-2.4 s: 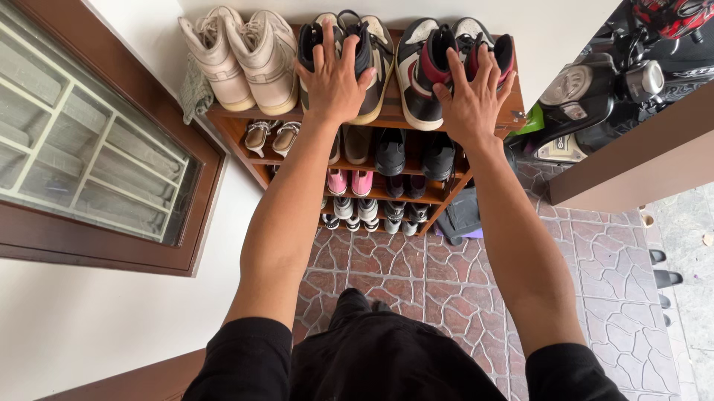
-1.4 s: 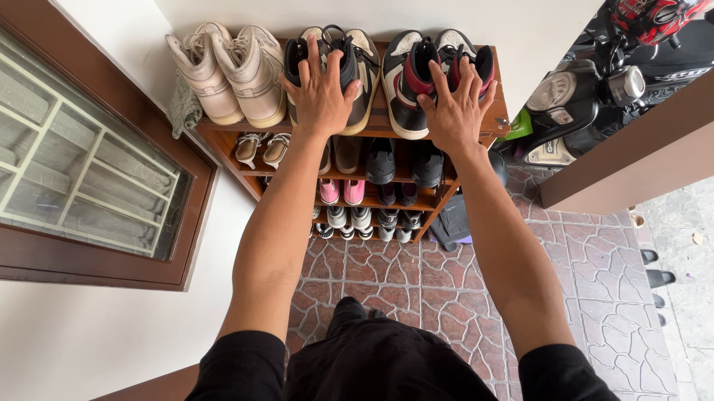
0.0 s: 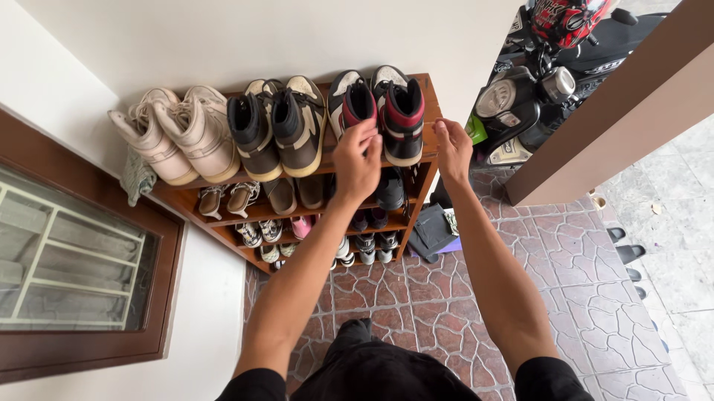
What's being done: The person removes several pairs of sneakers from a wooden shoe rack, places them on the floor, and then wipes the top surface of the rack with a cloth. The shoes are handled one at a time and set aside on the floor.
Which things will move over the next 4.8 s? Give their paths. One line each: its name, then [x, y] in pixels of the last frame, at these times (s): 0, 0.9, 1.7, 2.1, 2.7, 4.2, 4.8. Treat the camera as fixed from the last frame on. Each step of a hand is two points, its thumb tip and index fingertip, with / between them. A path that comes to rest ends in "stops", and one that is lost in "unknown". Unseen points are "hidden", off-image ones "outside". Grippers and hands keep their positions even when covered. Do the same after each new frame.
black, white and red high-top sneaker: [399, 113] [394, 128] [398, 121] [445, 140] [562, 237] [706, 283] [663, 254]
left hand: [376, 132]/[373, 119] [392, 120]/[388, 119] [399, 112]/[390, 113] [446, 136]/[442, 118] [547, 229]/[538, 211] [631, 286]/[617, 270] [603, 271]/[581, 262]
right hand: [441, 124]/[437, 121] [407, 112]/[409, 117] [422, 112]/[424, 125] [470, 136]/[466, 143] [565, 230]/[559, 234] [645, 283]/[636, 284] [622, 277]/[609, 273]

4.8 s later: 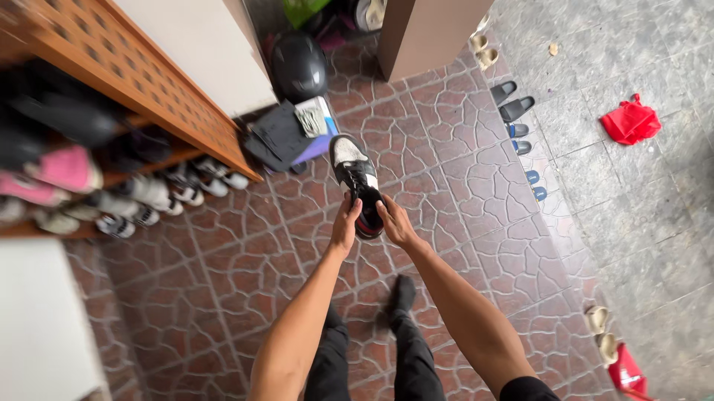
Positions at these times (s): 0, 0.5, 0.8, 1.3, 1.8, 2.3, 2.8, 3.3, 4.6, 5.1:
black, white and red high-top sneaker: [356, 184] [378, 184] [383, 196] stops
left hand: [357, 198]/[353, 187] [378, 196]/[374, 190] [381, 200]/[376, 193] [381, 198]/[377, 191] [383, 199]/[377, 193] [373, 199]/[368, 193] [359, 201]/[352, 198] [304, 233]/[303, 229] outside outside
right hand: [378, 201]/[375, 196] [391, 197]/[390, 195] [393, 201]/[392, 197] [392, 199]/[392, 196] [393, 200]/[393, 195] [395, 198]/[397, 190] [388, 198]/[392, 191] [363, 224]/[362, 223] [177, 235]/[174, 233] outside

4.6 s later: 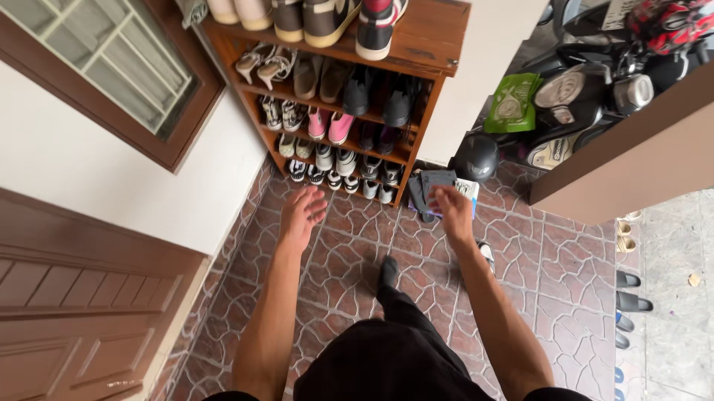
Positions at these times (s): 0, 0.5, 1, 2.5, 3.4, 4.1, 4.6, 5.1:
black, white and red high-top sneaker: [380, 25] [380, 25] [380, 25] [359, 4] [376, 63] [417, 167] [463, 211] [531, 239]
left hand: [309, 193]/[314, 190] [319, 79]/[323, 79] outside outside [360, 71]/[368, 63] [414, 184]/[417, 169] [470, 230]/[463, 215] [546, 255]/[530, 243]
right hand: [440, 191]/[432, 189] [409, 82]/[402, 84] [380, 1]/[379, 9] outside [367, 78]/[387, 57] [424, 201]/[434, 170] [478, 247]/[484, 217] [553, 274]/[555, 244]

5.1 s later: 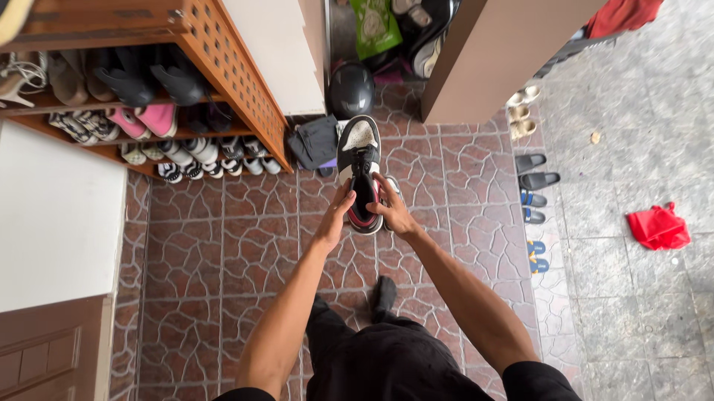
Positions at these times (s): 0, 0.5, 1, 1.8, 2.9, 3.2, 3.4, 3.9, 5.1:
black, white and red high-top sneaker: [360, 173] [368, 194] [371, 206] [379, 197] [378, 198] [381, 201] [382, 194] stops
left hand: [350, 193]/[349, 181] [372, 194]/[367, 184] [371, 207]/[366, 201] [374, 217]/[371, 210] [377, 222]/[373, 214] [372, 218]/[369, 212] [363, 214]/[364, 211] [338, 228]/[337, 229] [265, 329]/[269, 333]
right hand: [371, 208]/[373, 173] [386, 210]/[390, 179] [383, 220]/[383, 197] [382, 225]/[384, 208] [380, 225]/[381, 214] [382, 221]/[386, 212] [386, 215]/[387, 210] [371, 220]/[370, 216] [366, 312]/[364, 310]

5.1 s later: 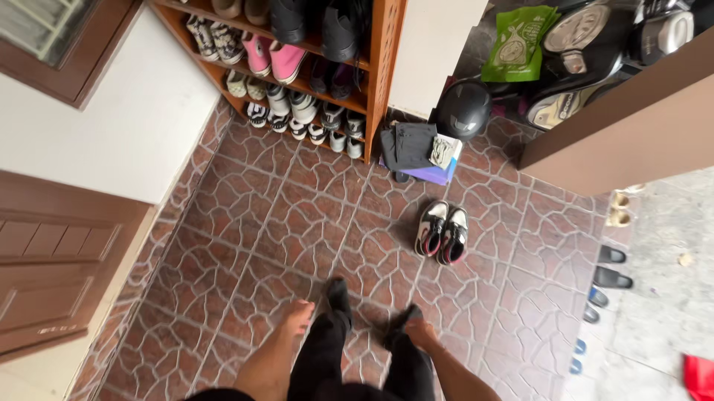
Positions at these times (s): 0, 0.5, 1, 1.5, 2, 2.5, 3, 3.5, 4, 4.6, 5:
left hand: [319, 297]/[319, 302] [289, 273]/[289, 275] [243, 286]/[246, 288] [234, 208]/[237, 211] [190, 30]/[196, 32] outside outside outside outside outside outside
right hand: [403, 326]/[401, 324] [380, 302]/[385, 298] [342, 264]/[348, 260] [326, 196]/[332, 197] [288, 60]/[293, 61] outside outside outside outside outside outside

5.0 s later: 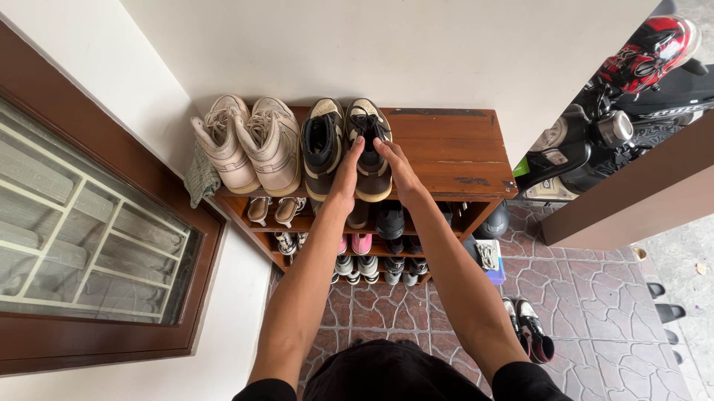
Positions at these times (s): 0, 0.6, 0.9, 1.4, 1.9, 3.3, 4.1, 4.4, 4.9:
brown and cream high-top sneaker: [369, 147] [376, 138] [383, 136] [407, 163] [463, 231] [473, 375] [541, 371] [544, 354] [534, 347]
left hand: [359, 142]/[353, 147] [362, 144]/[355, 144] [368, 157]/[374, 144] [411, 206]/[402, 188] [531, 341]/[495, 287] outside outside outside/[615, 394] [627, 398]/[594, 367]
right hand: [380, 144]/[384, 143] [382, 147]/[390, 138] [388, 164]/[399, 145] [427, 223]/[435, 188] [543, 355]/[533, 294] outside outside outside/[621, 394] outside/[590, 368]

